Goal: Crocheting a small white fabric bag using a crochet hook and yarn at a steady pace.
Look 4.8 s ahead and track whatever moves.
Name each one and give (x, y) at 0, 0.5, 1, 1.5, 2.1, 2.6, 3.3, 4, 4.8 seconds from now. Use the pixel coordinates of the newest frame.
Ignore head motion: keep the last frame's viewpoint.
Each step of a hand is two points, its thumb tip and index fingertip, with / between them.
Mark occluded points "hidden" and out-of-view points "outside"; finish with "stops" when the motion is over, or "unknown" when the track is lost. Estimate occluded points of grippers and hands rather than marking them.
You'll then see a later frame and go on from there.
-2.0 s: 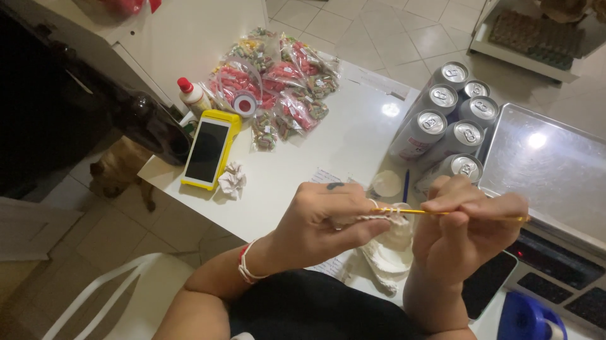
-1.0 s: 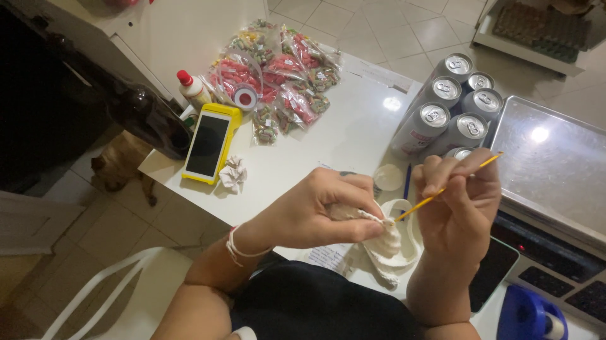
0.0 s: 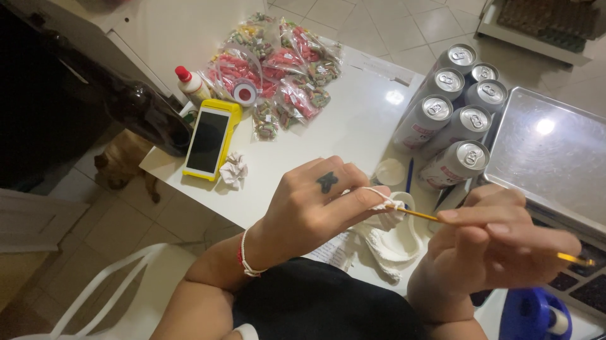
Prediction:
gold crochet hook: (488, 234) (395, 217) (463, 209) (445, 188) (394, 210) (448, 203) (451, 208) (446, 198) (463, 244)
white crocheted fabric bag: (392, 234) (383, 228) (389, 235) (392, 235) (384, 227) (388, 238) (373, 241) (389, 234) (392, 235)
left hand: (390, 200)/(385, 194) (384, 198)/(377, 192) (387, 211)/(396, 187) (388, 216)/(392, 199) (389, 197)/(383, 194) (385, 220)/(383, 212) (366, 231)/(367, 235) (379, 211)/(382, 200) (382, 185)/(378, 187)
right hand: (474, 225)/(505, 232) (401, 242)/(415, 262) (467, 205)/(486, 208) (458, 175)/(463, 191) (401, 233)/(417, 252) (457, 201)/(466, 201) (457, 204)/(471, 203) (455, 191)/(467, 195) (468, 238)/(501, 260)

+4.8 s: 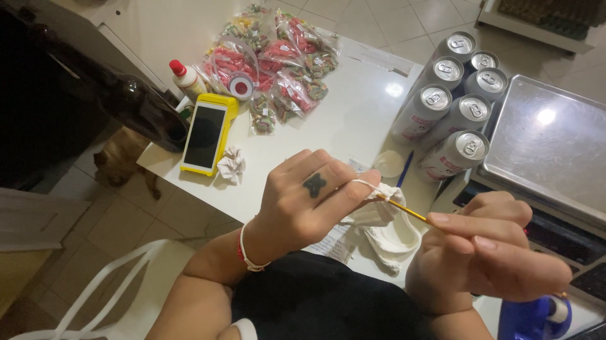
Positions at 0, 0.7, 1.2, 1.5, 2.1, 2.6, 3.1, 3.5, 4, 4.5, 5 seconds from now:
gold crochet hook: (459, 234) (430, 213) (460, 182) (448, 194) (436, 199) (462, 187) (432, 171) (463, 184) (485, 224) (458, 235) (426, 204)
left hand: (377, 176)/(373, 178) (391, 214)/(392, 187) (380, 203)/(386, 193) (387, 185)/(381, 179) (384, 204)/(394, 174) (372, 214)/(375, 217) (370, 212)/(375, 212) (386, 193)/(377, 181) (390, 180)/(376, 175) (391, 188)/(380, 177) (388, 215)/(399, 188)
right hand: (464, 228)/(498, 250) (448, 224)/(467, 218) (473, 172)/(480, 176) (459, 188)/(479, 193) (448, 206)/(464, 202) (465, 185)/(475, 180) (440, 159)/(443, 164) (469, 179)/(482, 180) (479, 221)/(510, 222) (467, 247)/(498, 253) (443, 215)/(473, 218)

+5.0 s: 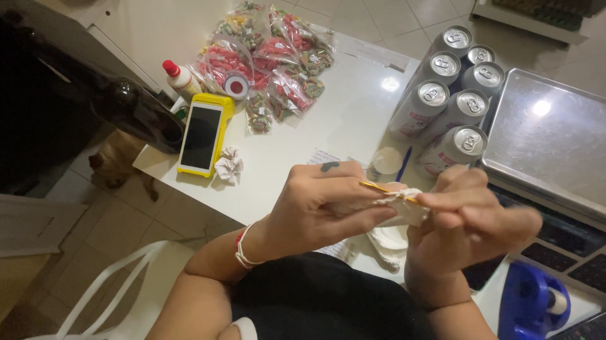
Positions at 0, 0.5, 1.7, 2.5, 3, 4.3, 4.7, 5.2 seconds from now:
gold crochet hook: (426, 203) (469, 188) (432, 199) (426, 175) (453, 190) (363, 188) (416, 171) (431, 165)
white crocheted fabric bag: (396, 219) (390, 218) (389, 224) (368, 233) (377, 219) (350, 193) (368, 197) (375, 211)
left hand: (388, 215)/(398, 187) (379, 202)/(379, 195) (379, 214)/(390, 182) (365, 222)/(365, 219) (368, 193)/(364, 188) (355, 170)/(345, 162) (363, 187)/(366, 165) (355, 190)/(362, 179)
right hand: (444, 214)/(474, 217) (476, 184)/(492, 183) (436, 201)/(455, 199) (437, 163)/(441, 167) (458, 184)/(472, 185) (367, 215)/(379, 220) (423, 171)/(434, 170) (442, 157)/(450, 160)

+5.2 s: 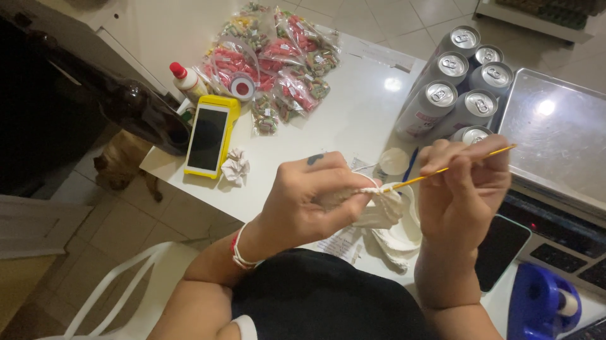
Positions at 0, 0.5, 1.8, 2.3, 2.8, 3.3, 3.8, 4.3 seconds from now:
gold crochet hook: (445, 169) (380, 189) (445, 166) (485, 211) (395, 202) (468, 199) (435, 168) (397, 208)
white crocheted fabric bag: (388, 215) (376, 215) (394, 217) (393, 216) (383, 213) (395, 219) (393, 222) (383, 208)
left hand: (368, 194)/(375, 183) (376, 181)/(370, 179) (379, 192)/(384, 181) (380, 180)/(378, 172) (384, 193)/(380, 182) (386, 206)/(386, 193) (387, 205)/(387, 193) (387, 176)/(371, 176)
right hand: (456, 161)/(464, 163) (389, 219)/(396, 224) (456, 156)/(465, 159) (483, 206)/(506, 212) (400, 239)/(406, 241) (478, 198)/(493, 196) (451, 155)/(454, 167) (411, 242)/(423, 252)

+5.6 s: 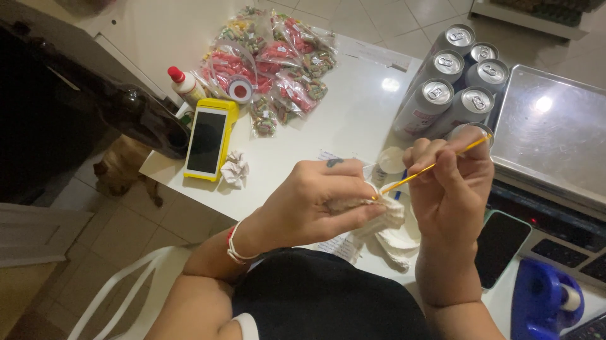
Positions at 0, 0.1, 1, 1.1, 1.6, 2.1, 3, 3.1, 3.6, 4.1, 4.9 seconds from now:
gold crochet hook: (432, 166) (436, 170) (419, 217) (394, 206) (460, 190) (450, 171) (451, 203) (462, 197) (458, 193) (444, 181) (379, 154)
white crocheted fabric bag: (390, 219) (391, 217) (383, 206) (380, 206) (399, 212) (394, 217) (396, 226) (397, 225) (376, 239) (389, 238) (378, 210)
left hand: (381, 212)/(376, 205) (380, 207)/(376, 198) (376, 169)/(366, 169) (377, 172)/(368, 173) (388, 201)/(391, 185) (385, 200)/(391, 189) (386, 219)/(395, 199) (385, 222)/(392, 205) (370, 236)/(374, 236) (387, 206)/(381, 208) (332, 167)/(329, 184)
right hand: (445, 154)/(448, 158) (449, 161)/(455, 165) (431, 245)/(464, 252) (404, 245)/(423, 254) (477, 191)/(485, 186) (465, 159)/(468, 169) (462, 203)/(477, 197) (473, 196)/(486, 191) (474, 185)/(478, 182) (447, 175)/(458, 181) (406, 233)/(410, 231)

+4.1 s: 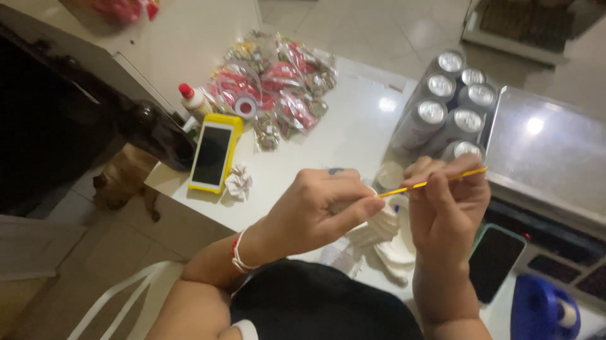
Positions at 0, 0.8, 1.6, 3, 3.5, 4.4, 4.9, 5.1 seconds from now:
gold crochet hook: (432, 182) (372, 159) (395, 154) (396, 152) (408, 155) (416, 159) (421, 161) (421, 162)
white crocheted fabric bag: (383, 234) (375, 213) (349, 208) (366, 202) (366, 199) (371, 204) stops
left hand: (380, 205)/(376, 208) (330, 173)/(327, 188) (340, 175)/(337, 181) (339, 199)/(319, 208) (349, 188)/(357, 175) (349, 191)/(354, 189) (351, 189)/(359, 175) (349, 186)/(357, 168)
right hand: (434, 177)/(444, 182) (403, 236)/(406, 234) (369, 165)/(356, 171) (363, 167)/(367, 164) (377, 161)/(383, 163) (390, 164)/(394, 165) (395, 164)/(398, 164) (396, 165)/(401, 164)

